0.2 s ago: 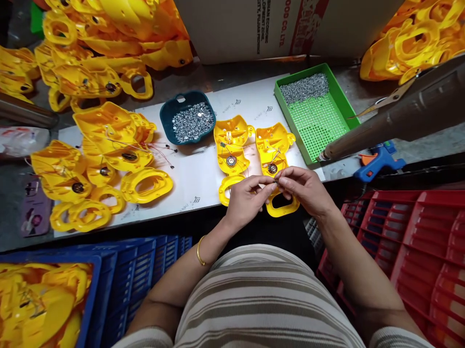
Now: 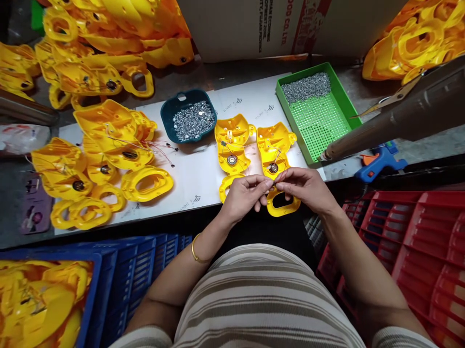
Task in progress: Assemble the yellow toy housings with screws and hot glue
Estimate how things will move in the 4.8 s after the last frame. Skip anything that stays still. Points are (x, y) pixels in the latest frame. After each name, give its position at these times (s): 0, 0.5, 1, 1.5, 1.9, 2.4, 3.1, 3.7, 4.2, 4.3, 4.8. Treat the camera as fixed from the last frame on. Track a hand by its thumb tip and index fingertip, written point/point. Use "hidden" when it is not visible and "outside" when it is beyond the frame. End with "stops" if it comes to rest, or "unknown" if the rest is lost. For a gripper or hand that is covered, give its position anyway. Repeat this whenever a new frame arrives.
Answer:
yellow toy housing half with loop handle: (275, 165) (275, 165) (275, 165) (272, 164) (264, 163) (253, 151) stops
yellow toy housing half with loop handle: (233, 158) (233, 158) (233, 158) (233, 158) (233, 158) (235, 165) (237, 167) (233, 168) stops
small round speaker: (232, 160) (232, 160) (232, 160) (232, 160) (232, 160) (234, 168) (231, 167) (228, 166) (231, 167) (232, 168) (237, 174)
left hand: (278, 182)/(275, 186) (284, 213)/(283, 195) (276, 215)/(277, 207) (282, 216)/(280, 207) (240, 195)/(236, 185) (237, 198)/(236, 194) (237, 170)/(237, 171) (222, 162)/(223, 168) (226, 167)/(227, 173) (227, 169)/(228, 174) (217, 166)/(220, 176)
right hand: (275, 187)/(275, 183) (286, 177)/(286, 176) (282, 179)/(280, 179) (286, 195)/(277, 182) (279, 183)/(272, 174) (234, 172)/(241, 170) (232, 164)/(234, 168) (238, 172)/(236, 166) (236, 173)/(234, 164) (236, 173)/(233, 164) (240, 179)/(239, 172)

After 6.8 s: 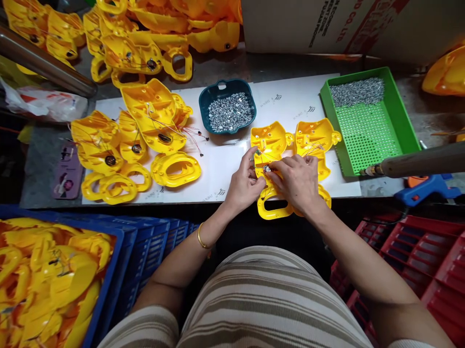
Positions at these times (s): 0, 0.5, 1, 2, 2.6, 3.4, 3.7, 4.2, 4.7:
yellow toy housing half with loop handle: (270, 167) (263, 171) (263, 171) (263, 173) (262, 173) stops
small round speaker: (267, 169) (260, 174) (259, 175) (256, 177) stops
left hand: (264, 182)/(259, 149) (261, 179)/(256, 153) (259, 178)/(255, 152) (264, 202)/(265, 199) (266, 202)/(257, 190) (259, 204)/(255, 195) (257, 202)/(255, 197) (255, 202)/(254, 198) (246, 167)/(241, 162)
right hand: (268, 171)/(271, 170) (266, 176)/(264, 175) (274, 178)/(270, 172) (270, 201)/(267, 202) (271, 191)/(272, 194) (268, 184)/(268, 183) (265, 186)/(268, 186) (272, 204)/(260, 189) (264, 165)/(264, 156)

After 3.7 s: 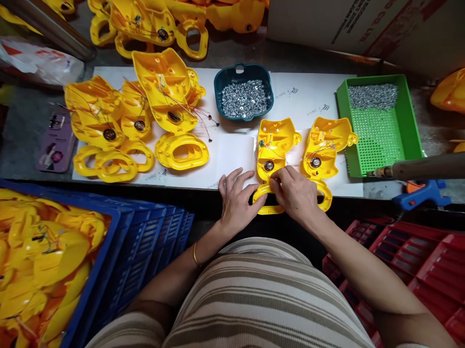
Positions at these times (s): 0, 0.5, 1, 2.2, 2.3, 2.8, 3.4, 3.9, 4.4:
yellow toy housing half with loop handle: (271, 163) (270, 162) (270, 162) (269, 162) (269, 162) (274, 168) (269, 176) (265, 180) (263, 182)
left hand: (263, 193)/(261, 188) (261, 193)/(260, 188) (257, 156)/(252, 150) (259, 151)/(262, 150) (266, 147)/(266, 139) (273, 148)/(274, 142) (272, 156)/(272, 149) (264, 163)/(265, 158) (261, 163)/(262, 159)
right hand: (273, 178)/(275, 179) (278, 196)/(267, 181) (275, 156)/(275, 148) (276, 138)/(271, 140) (276, 138)/(270, 138) (278, 139)/(272, 130) (286, 144)/(279, 134) (278, 155)/(272, 152) (273, 162)/(264, 158)

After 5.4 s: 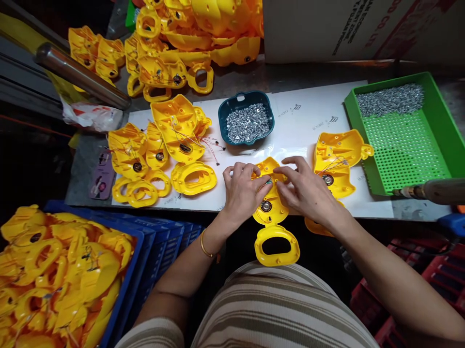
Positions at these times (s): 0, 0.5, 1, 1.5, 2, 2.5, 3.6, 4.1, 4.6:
grey electric screwdriver: (442, 191) (442, 191) hidden hidden hidden hidden (357, 136) (361, 134) (365, 133)
right hand: (280, 181)/(275, 172) outside outside outside outside outside (289, 166)/(289, 149) unknown

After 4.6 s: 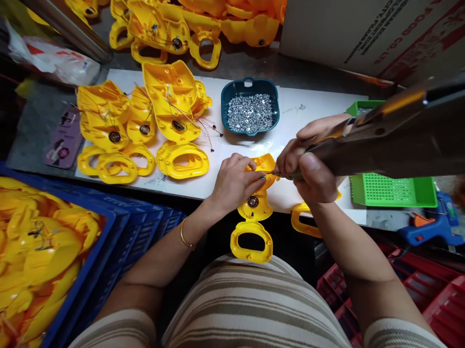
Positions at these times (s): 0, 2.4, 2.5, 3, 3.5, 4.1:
grey electric screwdriver: (385, 142) hidden (346, 146) (342, 149) (340, 150) (337, 151)

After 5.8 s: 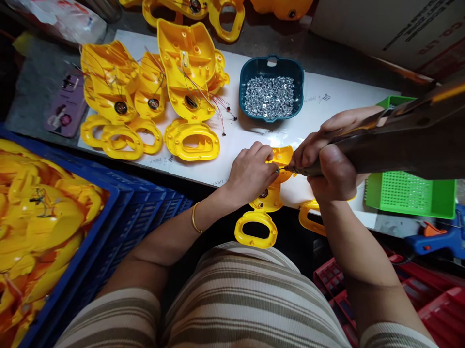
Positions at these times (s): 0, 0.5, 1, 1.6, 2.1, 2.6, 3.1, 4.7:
grey electric screwdriver: (392, 141) (395, 149) hidden hidden hidden (436, 174) (433, 166) (418, 131)
left hand: (276, 172)/(274, 170) (276, 172)/(273, 170) (285, 177)/(283, 156) (286, 185)/(285, 184) (280, 180)/(273, 156) (274, 169)/(276, 165) (276, 169)/(277, 165) (279, 170)/(280, 168)

